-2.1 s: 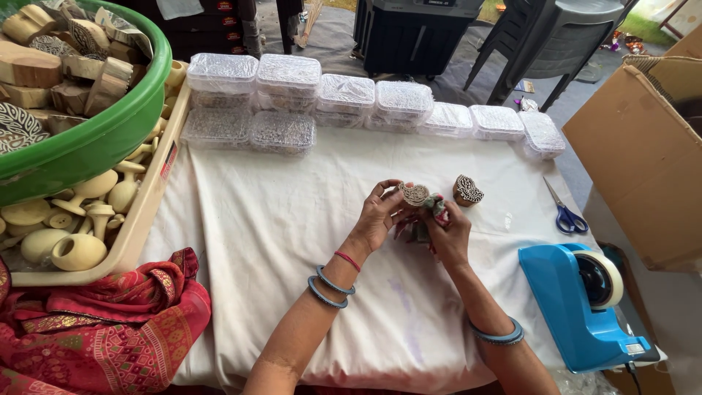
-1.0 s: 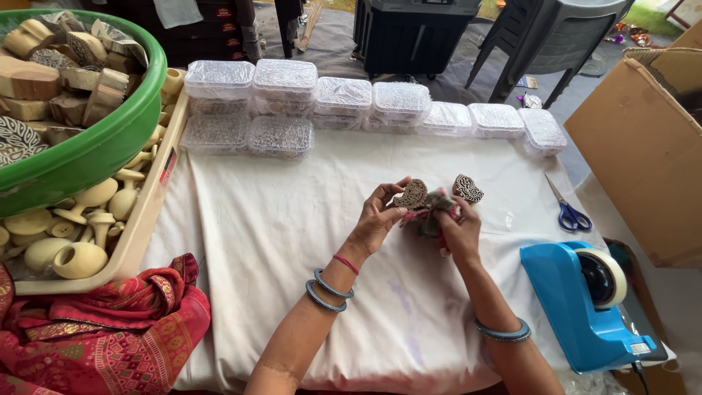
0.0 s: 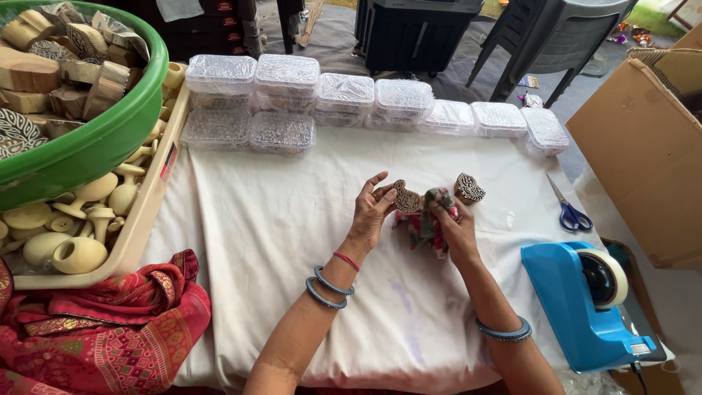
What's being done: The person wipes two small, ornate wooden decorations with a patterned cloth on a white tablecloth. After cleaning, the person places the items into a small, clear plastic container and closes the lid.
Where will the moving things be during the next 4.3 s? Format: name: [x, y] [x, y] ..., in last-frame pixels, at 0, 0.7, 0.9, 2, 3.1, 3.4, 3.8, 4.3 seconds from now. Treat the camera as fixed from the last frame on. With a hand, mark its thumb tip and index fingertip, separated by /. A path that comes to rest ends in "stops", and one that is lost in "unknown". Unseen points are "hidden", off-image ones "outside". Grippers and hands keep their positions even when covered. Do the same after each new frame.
paisley-shaped carved wooden block: [401, 199] [416, 205] [416, 201] [412, 207] [406, 195] stops
red and green patterned wiping cloth: [431, 218] [424, 225] [424, 224] [419, 232] [414, 229] [411, 228] [410, 227] [423, 225]
left hand: [394, 192]/[387, 174] [407, 195]/[415, 187] [407, 195]/[416, 184] [404, 196]/[411, 189] [397, 191]/[399, 177] [397, 191]/[400, 177] [398, 194]/[397, 177] [401, 193]/[405, 181]
right hand: [432, 203]/[430, 197] [403, 223]/[419, 207] [407, 219]/[425, 215] [428, 217]/[424, 200] [417, 214]/[418, 206] [407, 221]/[410, 212] [407, 222]/[410, 211] [432, 213]/[430, 199]

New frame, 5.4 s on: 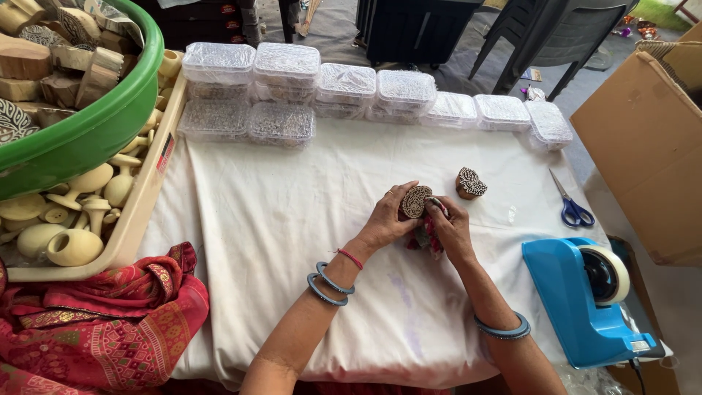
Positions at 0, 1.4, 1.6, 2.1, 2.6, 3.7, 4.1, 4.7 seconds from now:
right hand: [429, 203]/[424, 199] [443, 194]/[439, 187] [446, 194]/[444, 185] [434, 200]/[430, 191] [427, 205]/[425, 196] [429, 206]/[428, 193] [425, 219]/[418, 204] [423, 220]/[416, 206]

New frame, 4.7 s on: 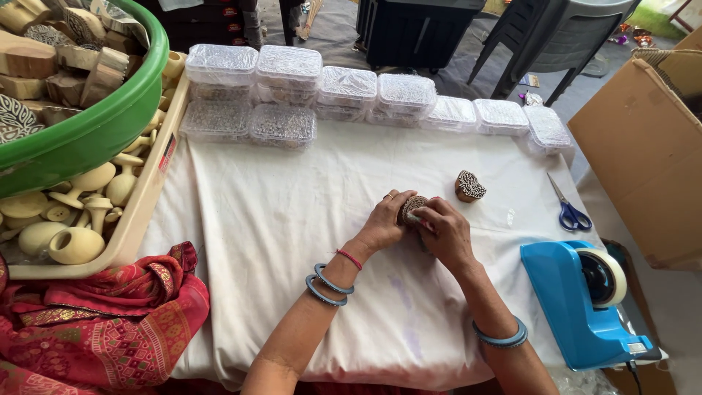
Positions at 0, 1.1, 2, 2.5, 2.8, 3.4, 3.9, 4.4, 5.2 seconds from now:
red and green patterned wiping cloth: [421, 223] [432, 228] [421, 215] [422, 217] [425, 217] [422, 218] [437, 224] [436, 226] [432, 227]
right hand: [423, 223]/[417, 209] [429, 208]/[430, 201] [419, 225]/[412, 207] [421, 224]/[416, 206] [425, 216]/[423, 199] [421, 219]/[417, 204] [442, 199]/[443, 192] [432, 206]/[430, 196] [434, 207]/[433, 199]

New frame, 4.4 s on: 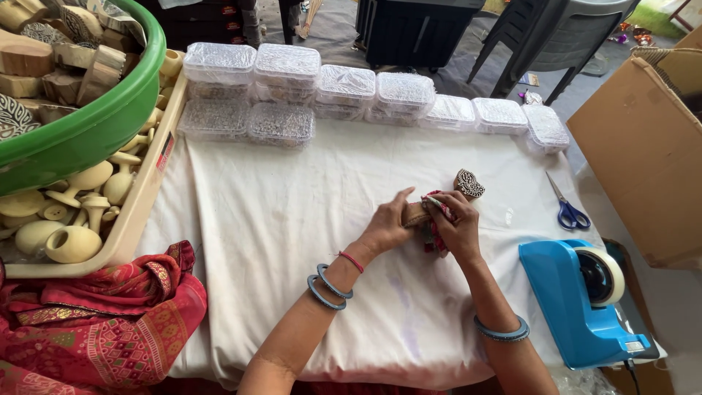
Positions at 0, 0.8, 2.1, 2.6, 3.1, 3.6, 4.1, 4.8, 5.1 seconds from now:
paisley-shaped carved wooden block: [415, 214] [409, 205] [404, 208] [404, 210] [403, 209] [400, 195] [407, 210] [403, 217] [413, 217]
red and green patterned wiping cloth: [435, 225] [431, 226] [426, 210] [427, 216] [425, 209] [432, 213] [424, 215] [419, 209] [433, 218]
left hand: [412, 228]/[415, 185] [418, 216]/[410, 198] [404, 213]/[407, 203] [399, 214]/[405, 204] [401, 217]/[408, 204] [408, 199]/[402, 190] [417, 228]/[415, 188] [417, 227]/[417, 192] [423, 235]/[423, 197]
right hand: [431, 205]/[429, 195] [433, 206]/[432, 198] [424, 220]/[417, 202] [424, 226]/[420, 206] [422, 222]/[418, 192] [441, 206]/[441, 188] [420, 218]/[418, 202] [415, 221]/[411, 207] [432, 209]/[432, 196]

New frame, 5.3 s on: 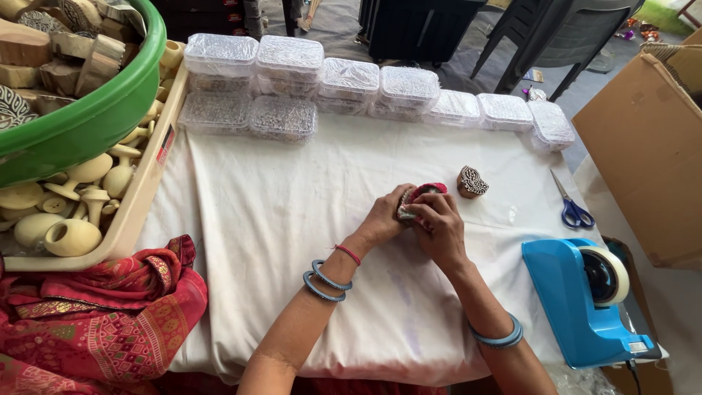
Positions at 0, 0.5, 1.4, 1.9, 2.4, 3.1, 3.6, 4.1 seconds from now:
paisley-shaped carved wooden block: [406, 206] [411, 202] [412, 211] [398, 185] [409, 196] [404, 207] [404, 193] [406, 201]
red and green patterned wiping cloth: [420, 204] [434, 214] [431, 206] [433, 214] [426, 213] [425, 198] [428, 214] [429, 211]
left hand: [419, 220]/[416, 187] [423, 223]/[421, 185] [421, 224]/[419, 189] [397, 180]/[403, 177] [402, 184]/[417, 186] [409, 209]/[412, 196] [417, 201]/[407, 184] [410, 206]/[404, 195]
right hand: [415, 219]/[411, 205] [440, 206]/[438, 191] [427, 211]/[426, 196] [440, 199]/[442, 187] [426, 210]/[431, 198] [416, 214]/[412, 197] [432, 204]/[430, 190] [427, 207]/[425, 192]

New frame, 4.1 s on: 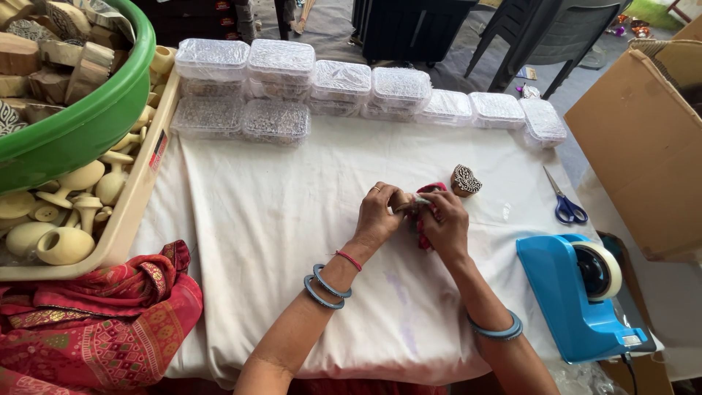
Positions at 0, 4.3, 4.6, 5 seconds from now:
paisley-shaped carved wooden block: [403, 202] [367, 214] stops
red and green patterned wiping cloth: [426, 212] [444, 236] [438, 246] [420, 253]
right hand: [424, 208]/[421, 193] [430, 228]/[431, 219] [433, 232]/[434, 222] [414, 253]/[414, 226]

